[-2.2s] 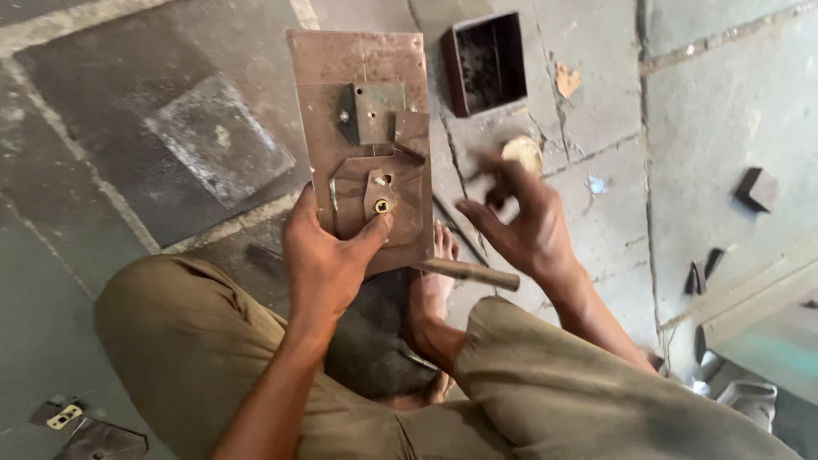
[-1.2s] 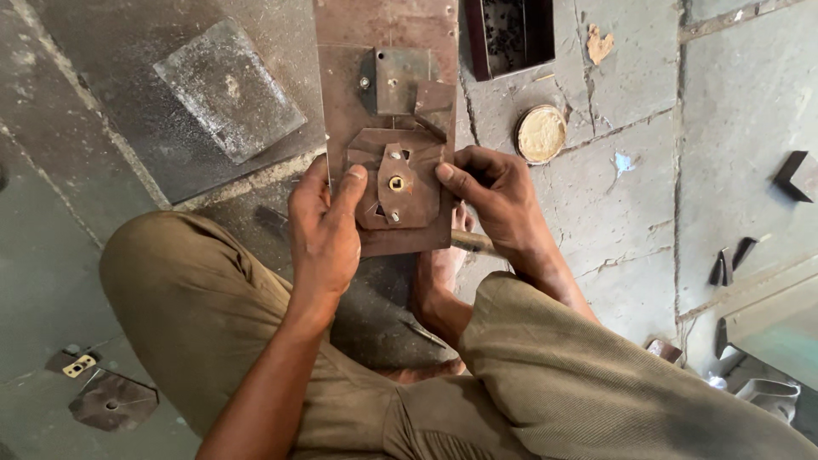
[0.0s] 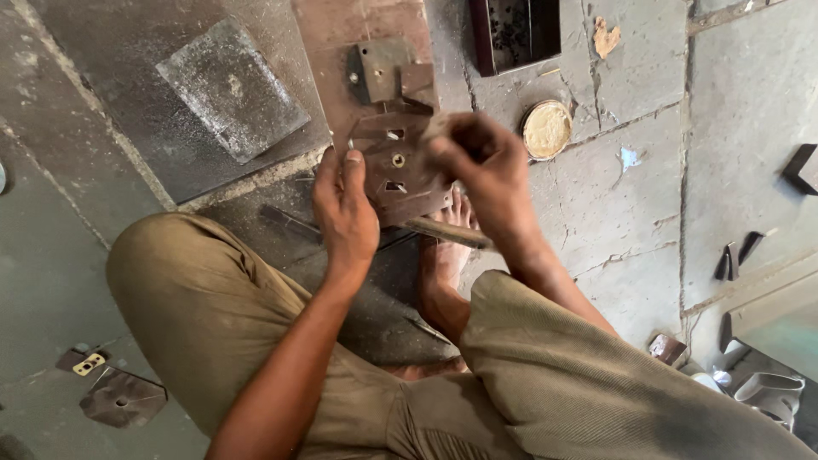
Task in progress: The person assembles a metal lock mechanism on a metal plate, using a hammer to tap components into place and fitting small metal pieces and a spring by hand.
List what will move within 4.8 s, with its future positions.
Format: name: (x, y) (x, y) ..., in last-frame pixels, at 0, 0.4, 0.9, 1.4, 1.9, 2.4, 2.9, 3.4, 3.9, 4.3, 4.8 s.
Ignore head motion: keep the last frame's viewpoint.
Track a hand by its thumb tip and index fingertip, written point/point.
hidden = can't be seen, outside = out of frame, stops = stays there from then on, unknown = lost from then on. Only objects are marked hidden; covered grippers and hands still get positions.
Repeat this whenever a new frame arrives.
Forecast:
small oval three-hole metal plate: (436, 133) (476, 156) stops
left hand: (351, 155)/(368, 159) (343, 149)/(357, 161) (342, 151)/(362, 151) (342, 155)/(353, 142) (342, 153)/(360, 149) (343, 155)/(361, 146) (349, 159)/(363, 157) (349, 153)/(361, 139) (363, 166)/(330, 157) (364, 182)/(342, 173) (381, 219)/(391, 198)
right hand: (436, 151)/(436, 140) (469, 127)/(479, 103) (406, 118)/(415, 69) (416, 130)/(419, 66) (423, 129)/(422, 68) (422, 126)/(425, 80) (426, 126)/(430, 84) (427, 123)/(435, 70) (417, 116)/(416, 78) (418, 118)/(426, 75) (421, 149)/(418, 116)

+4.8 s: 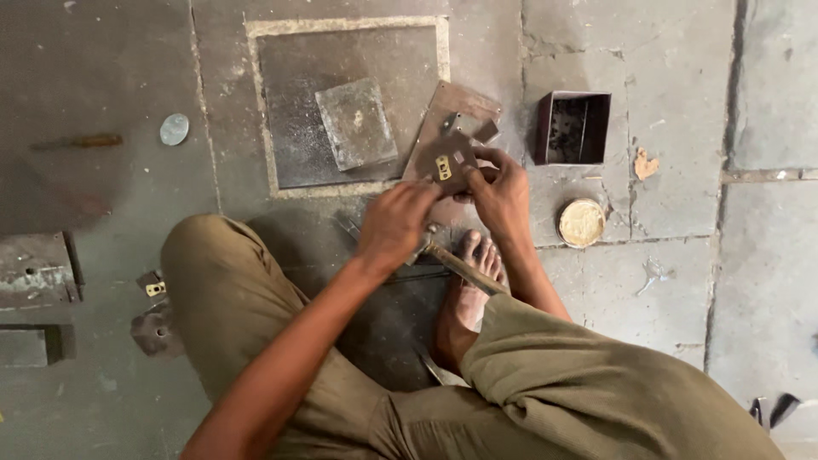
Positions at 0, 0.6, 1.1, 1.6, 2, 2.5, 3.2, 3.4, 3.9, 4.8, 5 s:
octagonal slotted bolt plate with brass insert: (446, 164) (396, 125) (390, 124) (394, 130) (393, 133) (391, 125) (388, 127) (384, 122) (389, 121) (384, 120) (383, 117)
ball-peen hammer with wooden handle: (458, 266) (458, 266) (458, 266) (488, 246) (523, 182) (594, 52) (495, 109) (638, 23) (416, 118) (817, 119) outside
short steel chisel: (348, 226) (333, 170) (379, 106) (392, 104) (393, 105) (385, 99) (366, 97) (355, 102) (370, 110) (342, 118) (346, 121)
left hand: (425, 204)/(438, 186) (342, 176)/(332, 162) (363, 117)/(364, 91) (373, 125)/(369, 96) (371, 127)/(368, 95) (372, 122)/(366, 97) (365, 120)/(356, 111) (361, 121)/(349, 122) (371, 126)/(354, 121) (352, 127)/(349, 122) (356, 128)/(350, 118)
right hand: (467, 166)/(471, 148) (416, 137)/(422, 128) (426, 155)/(438, 139) (486, 279)/(497, 270) (654, 170)/(671, 169) (548, 161)/(570, 147) (484, 185)/(512, 178) (530, 150)/(565, 146) (472, 158)/(483, 160) (715, 68)/(670, 89) (700, 101)/(676, 105)

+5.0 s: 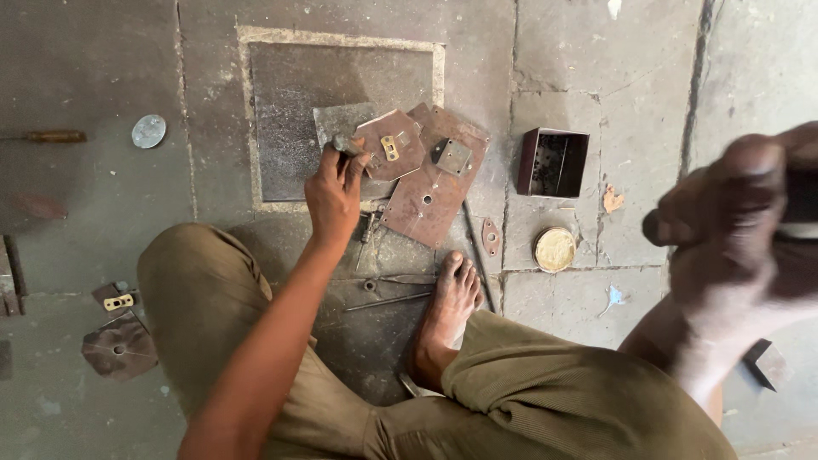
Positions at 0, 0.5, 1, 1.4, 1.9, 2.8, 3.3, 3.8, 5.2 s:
ball-peen hammer with wooden handle: (795, 198) (437, 95) (428, 184) (482, 162) (788, 231) (640, 132) (774, 192) (440, 186) (608, 135)
short steel chisel: (343, 146) (358, 155) (366, 164) (344, 155) (362, 158) (349, 159) (365, 161) (353, 160) (354, 139)
left hand: (364, 155)/(356, 145) (377, 164)/(358, 156) (378, 164)/(360, 158) (362, 160)/(355, 151) (378, 164)/(361, 153) (369, 163)/(360, 158) (377, 167)/(362, 159) (371, 169)/(358, 157) (369, 154)/(359, 147)
right hand: (718, 167)/(696, 168) (438, 164)/(458, 159) (477, 216)/(486, 212) (483, 220)/(508, 219) (724, 226)/(687, 236) (557, 196)/(593, 196) (579, 191)/(593, 200) (468, 225)/(482, 223) (520, 188)/(541, 189)

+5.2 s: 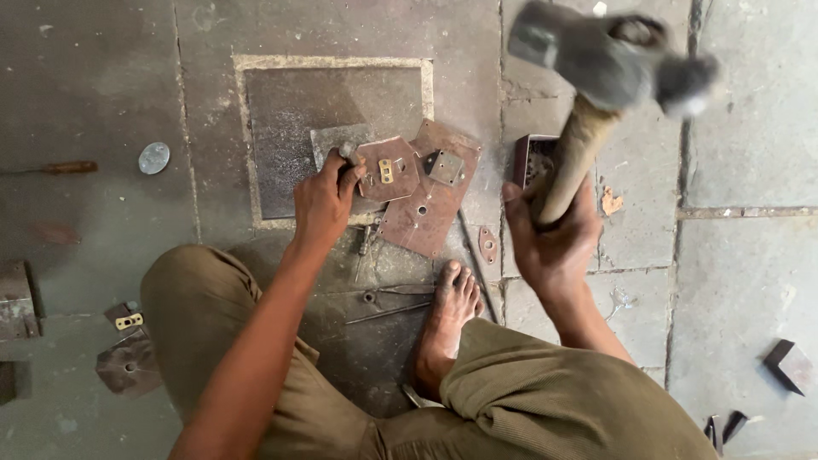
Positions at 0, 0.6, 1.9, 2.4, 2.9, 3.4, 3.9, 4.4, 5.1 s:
rectangular rusty lock base plate: (429, 189) (429, 189) (429, 189) (429, 189) (429, 189) (429, 189) (429, 189) (429, 189) (453, 195)
octagonal slotted bolt plate with brass insert: (386, 170) (391, 169) (397, 189) (376, 202) (312, 145) (306, 144) (395, 188) (439, 216) (457, 218)
ball-peen hammer with wooden handle: (582, 138) (438, 124) (465, 137) (411, 153) (400, 140) (379, 180) (436, 299) stops
short steel chisel: (349, 153) (326, 194) hidden (362, 280) (362, 280) (362, 280) hidden hidden hidden
left hand: (361, 167)/(352, 161) (349, 198)/(339, 203) (386, 212)/(378, 210) (361, 214)/(350, 214) (307, 152)/(304, 158) (304, 152)/(300, 159) (395, 203)/(390, 200) (418, 230)/(403, 212) (441, 222)/(417, 216)
right hand: (502, 193)/(524, 194) (410, 178)/(424, 169) (421, 200)/(443, 193) (402, 209)/(418, 196) (413, 199)/(421, 150) (388, 217)/(382, 172) (448, 289)/(450, 265) (467, 215)/(467, 212) (481, 219)/(493, 216)

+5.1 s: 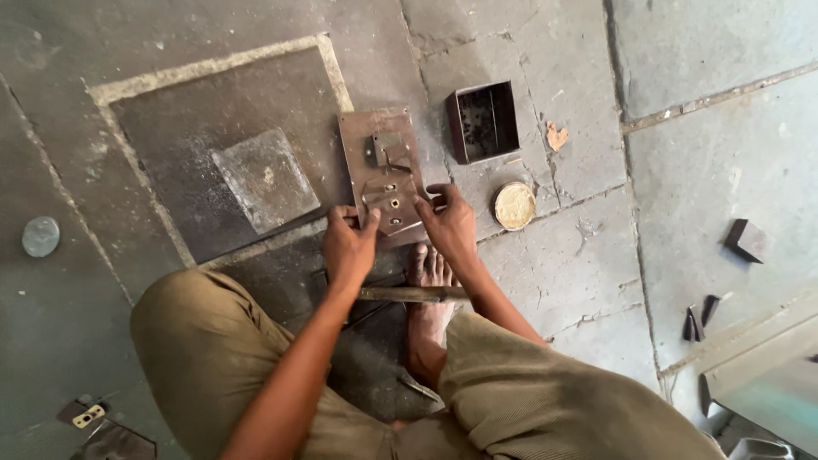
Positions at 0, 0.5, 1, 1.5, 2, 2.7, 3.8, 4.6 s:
rectangular rusty lock base plate: (383, 176) (374, 201) (371, 202) (379, 198) (382, 199) (383, 197) (388, 201) (386, 205)
octagonal slotted bolt plate with brass insert: (392, 203) (375, 229) (375, 228) (381, 226) (380, 228) (381, 224) (384, 229) (350, 203)
left hand: (377, 212)/(350, 210) (359, 221)/(336, 220) (361, 234)/(347, 232) (351, 209)/(349, 229) (349, 208)/(348, 228) (373, 235)/(356, 220) (371, 230)/(362, 224) (337, 207)/(328, 193)
right hand: (416, 200)/(430, 191) (400, 225)/(413, 219) (396, 216)/(415, 217) (401, 209)/(413, 177) (394, 203)/(392, 172) (390, 199)/(387, 166) (394, 200)/(386, 169) (400, 224)/(408, 182)

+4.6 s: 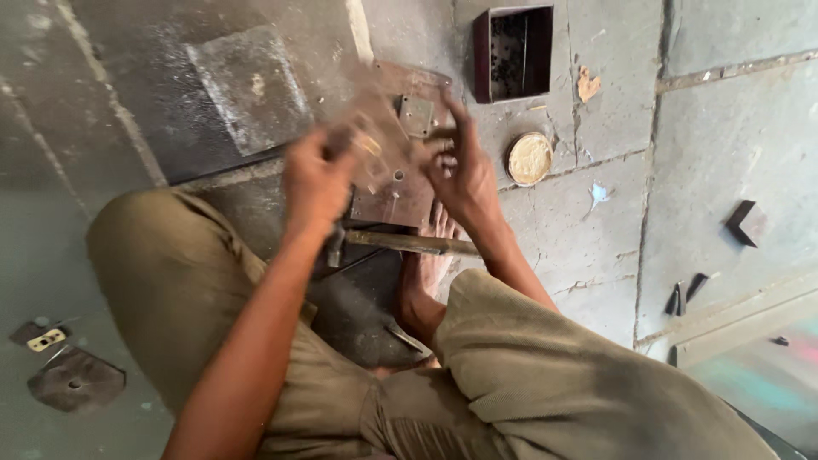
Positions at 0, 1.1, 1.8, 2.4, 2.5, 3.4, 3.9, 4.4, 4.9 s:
octagonal slotted bolt plate with brass insert: (371, 143) (201, 102) (193, 89) (197, 113) (173, 98) (417, 174) (418, 174) (414, 176) (421, 176)
ball-peen hammer with wooden handle: (400, 243) (275, 111) (284, 113) (350, 193) (367, 234) (417, 247) stops
left hand: (356, 146)/(345, 128) (204, 118)/(199, 118) (198, 117)/(192, 117) (188, 116)/(183, 114) (187, 118)/(172, 110) (398, 164)/(380, 164) (402, 166)/(378, 161) (404, 162)/(378, 166) (377, 150)/(373, 160)
right hand: (423, 174)/(441, 128) (313, 155)/(279, 113) (316, 159)/(276, 120) (365, 223)/(337, 189) (392, 266)/(370, 229) (447, 163)/(460, 159) (446, 167)/(459, 164) (444, 172)/(453, 166) (453, 155)/(473, 120)

